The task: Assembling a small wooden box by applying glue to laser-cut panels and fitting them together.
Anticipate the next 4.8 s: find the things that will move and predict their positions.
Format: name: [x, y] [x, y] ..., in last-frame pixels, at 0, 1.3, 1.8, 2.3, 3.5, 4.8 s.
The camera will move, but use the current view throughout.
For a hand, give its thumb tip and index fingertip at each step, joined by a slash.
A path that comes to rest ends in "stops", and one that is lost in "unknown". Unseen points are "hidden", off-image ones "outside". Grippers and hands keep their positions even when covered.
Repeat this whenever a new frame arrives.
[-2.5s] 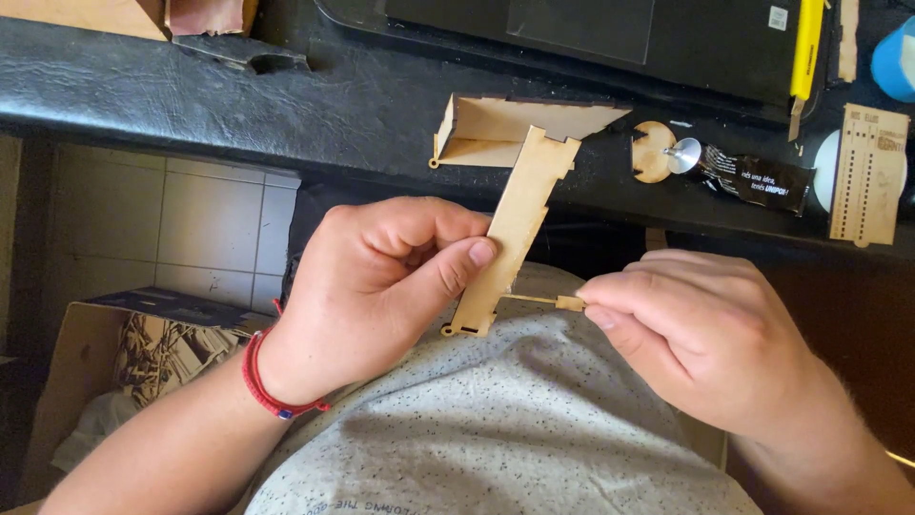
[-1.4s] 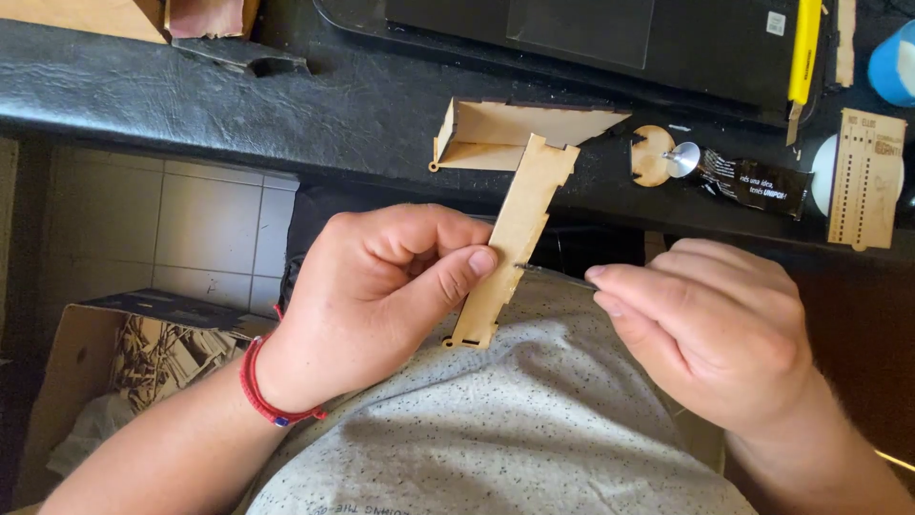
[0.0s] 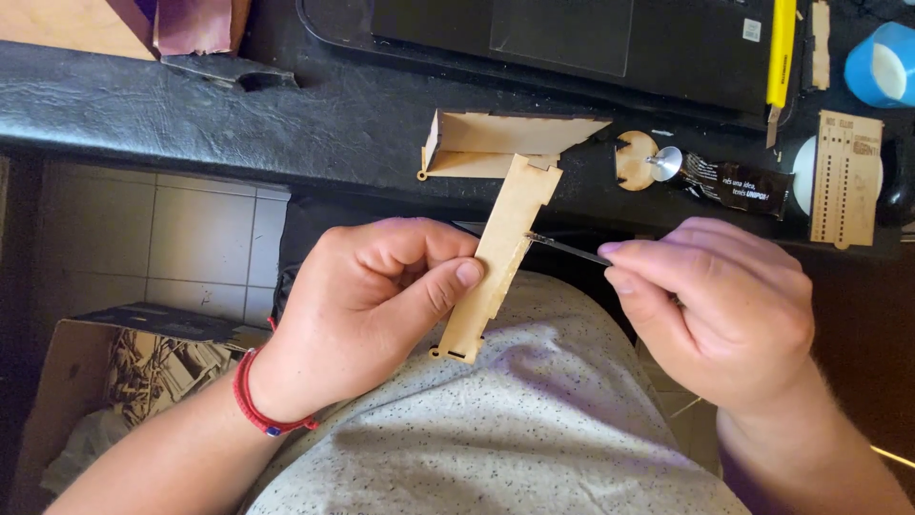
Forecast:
long notched wooden panel with eyelet: [499, 257] [501, 269] [497, 254] [493, 274] [510, 290] [529, 297]
thin wooden glue applicator stick: [589, 256] [522, 335] [573, 292] [590, 224] [628, 235] [665, 250]
left hand: [475, 268]/[471, 293] [480, 270]/[501, 277] [476, 261]/[476, 285] [480, 277]/[458, 315] [497, 290]/[486, 314] [514, 300]/[503, 327]
right hand: [609, 259]/[613, 250] [537, 336]/[534, 333] [591, 300]/[582, 293] [610, 232]/[609, 225] [643, 218]/[661, 246] [674, 242]/[703, 259]

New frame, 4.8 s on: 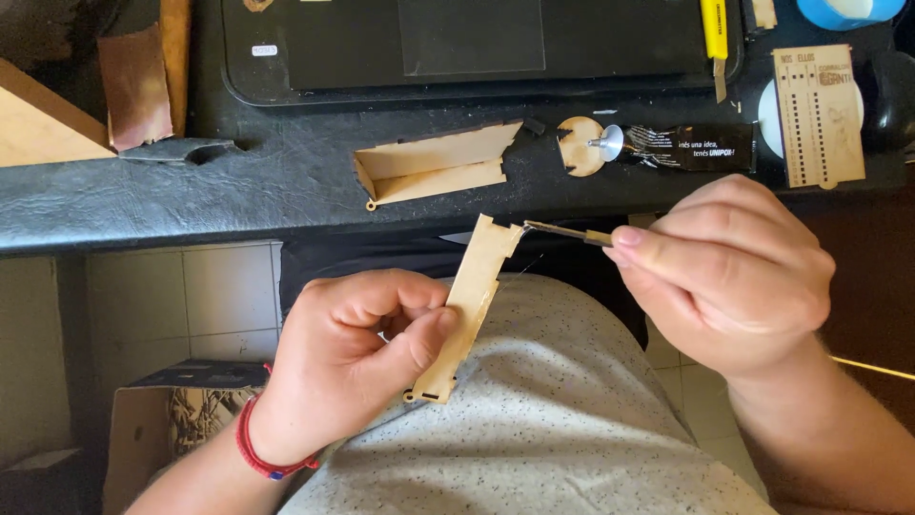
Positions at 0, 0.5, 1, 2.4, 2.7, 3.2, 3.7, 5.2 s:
long notched wooden panel with eyelet: [466, 308] [472, 311] [472, 314] [478, 270] [551, 226] [564, 195] [549, 186] [518, 231]
thin wooden glue applicator stick: [592, 236] [579, 258] [585, 251] [608, 189] [606, 177] [607, 176] [598, 177] [611, 304]
left hand: [449, 314]/[447, 340] [455, 316]/[458, 333] [457, 317]/[453, 340] [462, 274]/[475, 275] [538, 228]/[539, 243] [556, 199]/[555, 214] [535, 188]/[546, 198] [507, 242]/[505, 253]
right hand: [602, 226]/[626, 240] [589, 258]/[605, 259] [595, 250]/[610, 250] [628, 203]/[622, 202] [625, 194]/[618, 195] [620, 191]/[616, 184] [620, 192]/[610, 198] [635, 294]/[628, 293]

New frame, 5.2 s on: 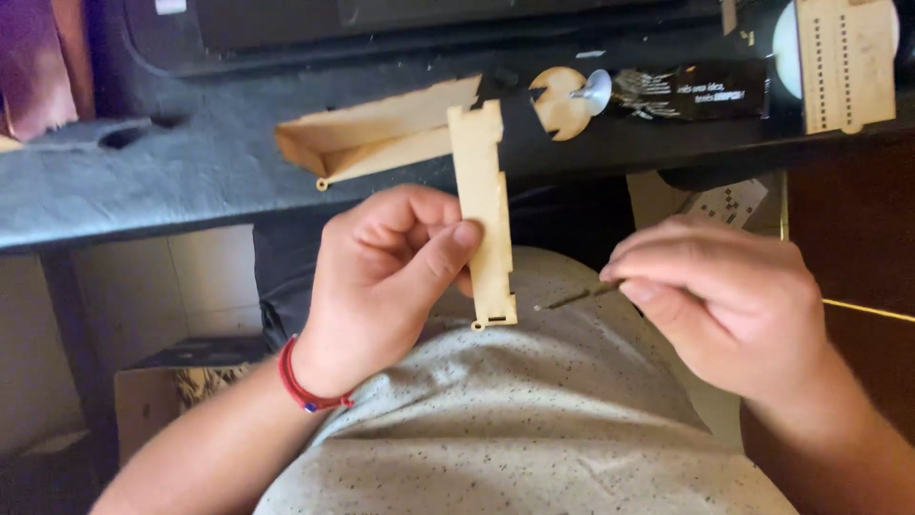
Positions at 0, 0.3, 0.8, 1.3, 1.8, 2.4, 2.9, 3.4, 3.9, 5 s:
long notched wooden panel with eyelet: [485, 215] [484, 213] [485, 214] [492, 213] [497, 214] [498, 213] [505, 216] stops
thin wooden glue applicator stick: [596, 290] [567, 297] [573, 303] [575, 305] [575, 318] [596, 324] [583, 324] [591, 329] [598, 322] [601, 334]
left hand: [471, 228]/[471, 241] [470, 227]/[470, 240] [473, 226]/[469, 241] [480, 229]/[477, 244] [482, 232]/[477, 244] [482, 232]/[474, 247] [490, 239]/[482, 248] [493, 243]/[489, 251] [492, 242]/[487, 249] [488, 236]/[482, 248]
right hand: [624, 279]/[616, 277] [589, 290]/[585, 282] [593, 287]/[606, 295] [594, 291]/[612, 300] [603, 293]/[612, 307] [617, 318]/[626, 309] [610, 321]/[613, 314] [613, 323]/[621, 323] [613, 302]/[628, 308] [612, 333]/[619, 318]

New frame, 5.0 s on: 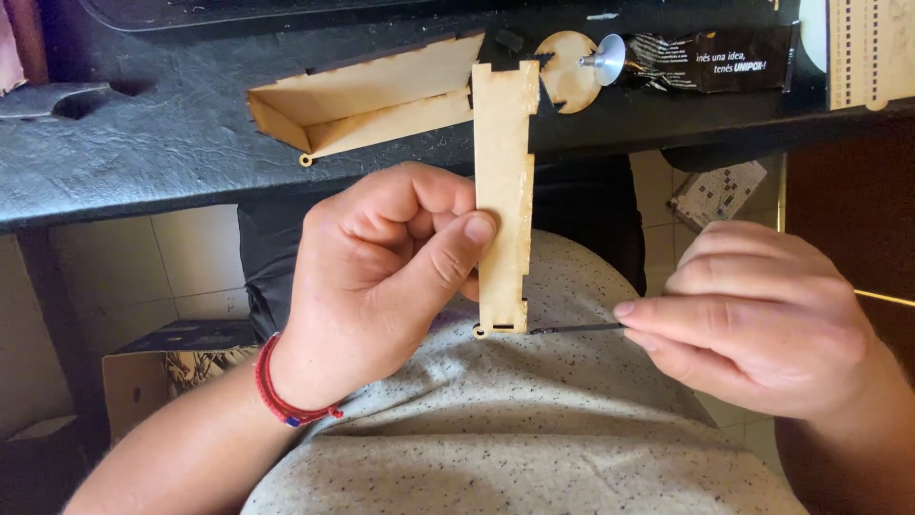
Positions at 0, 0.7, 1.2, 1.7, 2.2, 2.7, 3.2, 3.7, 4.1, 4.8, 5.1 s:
long notched wooden panel with eyelet: [505, 197] [503, 200] [506, 208] [512, 217] [507, 240] [524, 261] [522, 269] [522, 286] [520, 288] stops
thin wooden glue applicator stick: [603, 326] [618, 298] [593, 305] [611, 300] [601, 248] [598, 235] [654, 220] [639, 190] [636, 193] [643, 194] [674, 190]
left hand: [484, 221]/[478, 235] [483, 223]/[480, 234] [488, 231]/[486, 236] [494, 236]/[492, 241] [487, 254]/[490, 259] [500, 274]/[504, 287] [498, 279]/[495, 296] [501, 290]/[512, 299] [498, 289]/[513, 297] stops
right hand: [616, 325]/[624, 309] [631, 290]/[652, 282] [603, 301]/[615, 282] [626, 288]/[642, 270] [614, 233]/[631, 228] [620, 228]/[607, 217] [692, 215]/[679, 227] [662, 177]/[661, 173] [652, 197]/[654, 185] [658, 197]/[655, 187] [693, 198]/[691, 183]

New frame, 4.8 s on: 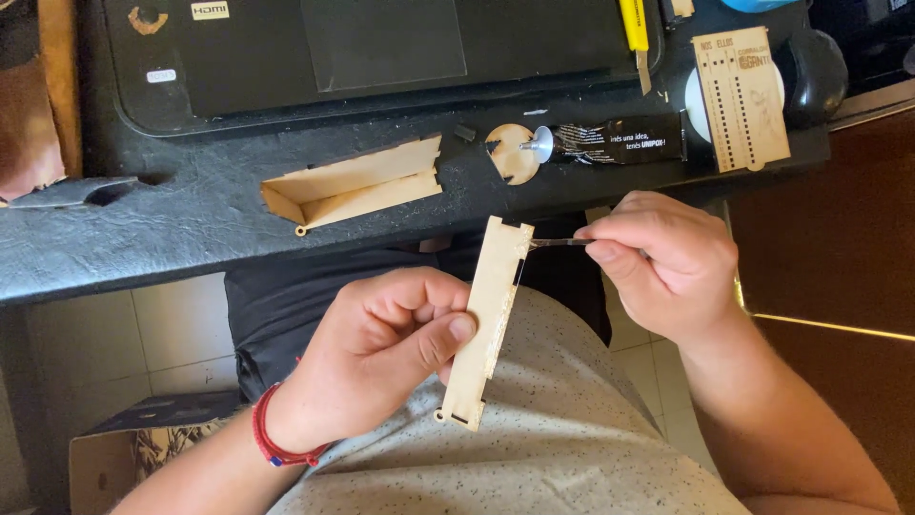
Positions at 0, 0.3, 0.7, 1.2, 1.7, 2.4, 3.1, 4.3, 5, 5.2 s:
long notched wooden panel with eyelet: [485, 323] [481, 320] [482, 335] [478, 332] [474, 324] [474, 322] [298, 283] [348, 286] [325, 264] [284, 191]
thin wooden glue applicator stick: [578, 242] [599, 237] [583, 234] [567, 239] [579, 241] [586, 240] [607, 187] [554, 171] [529, 163] [529, 163]
left hand: [467, 325]/[480, 331] [464, 321]/[480, 326] [471, 329]/[489, 328] [464, 326]/[482, 328] [461, 320]/[477, 320] [462, 318]/[477, 319] [278, 297]/[297, 283] [338, 303]/[342, 309] [301, 269]/[307, 270] [245, 208]/[234, 220]
right hand: [588, 244]/[586, 237] [612, 243]/[611, 232] [591, 232]/[604, 224] [577, 236]/[587, 228] [600, 225]/[608, 243] [616, 229]/[624, 249] [615, 190]/[615, 181] [574, 181]/[582, 179] [431, 376]/[416, 331] [492, 208]/[484, 201]

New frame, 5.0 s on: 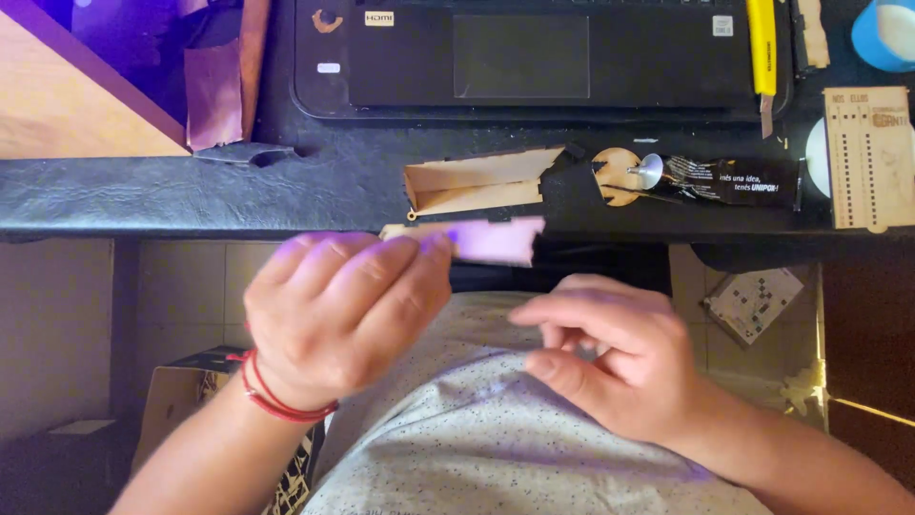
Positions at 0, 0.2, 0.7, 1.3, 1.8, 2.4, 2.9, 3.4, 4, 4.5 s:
long notched wooden panel with eyelet: [460, 242] [443, 174] [440, 152] [484, 214] [490, 193] [493, 184] [494, 181] [498, 188] [506, 195] [506, 191]
partly assembled wooden box: [479, 182] [479, 182] [479, 182] [479, 182] [479, 182] [483, 158] [480, 158] [479, 164] [475, 162] [473, 159]
left hand: [440, 243]/[445, 244] [410, 184]/[400, 192] [411, 146]/[412, 158] [462, 260]/[476, 240] [375, 219]/[355, 172] [417, 198]/[408, 156] [415, 210]/[406, 156] [405, 196]/[400, 134] [399, 194]/[403, 134] [392, 194]/[398, 144]
right hand: [527, 361]/[514, 320] [602, 222]/[596, 214] [607, 160]/[599, 133] [527, 227]/[529, 264] [532, 195]/[523, 218] [537, 185]/[521, 194] [534, 181]/[526, 194] [536, 187]/[533, 191] [542, 190]/[544, 209] [541, 186]/[538, 203]

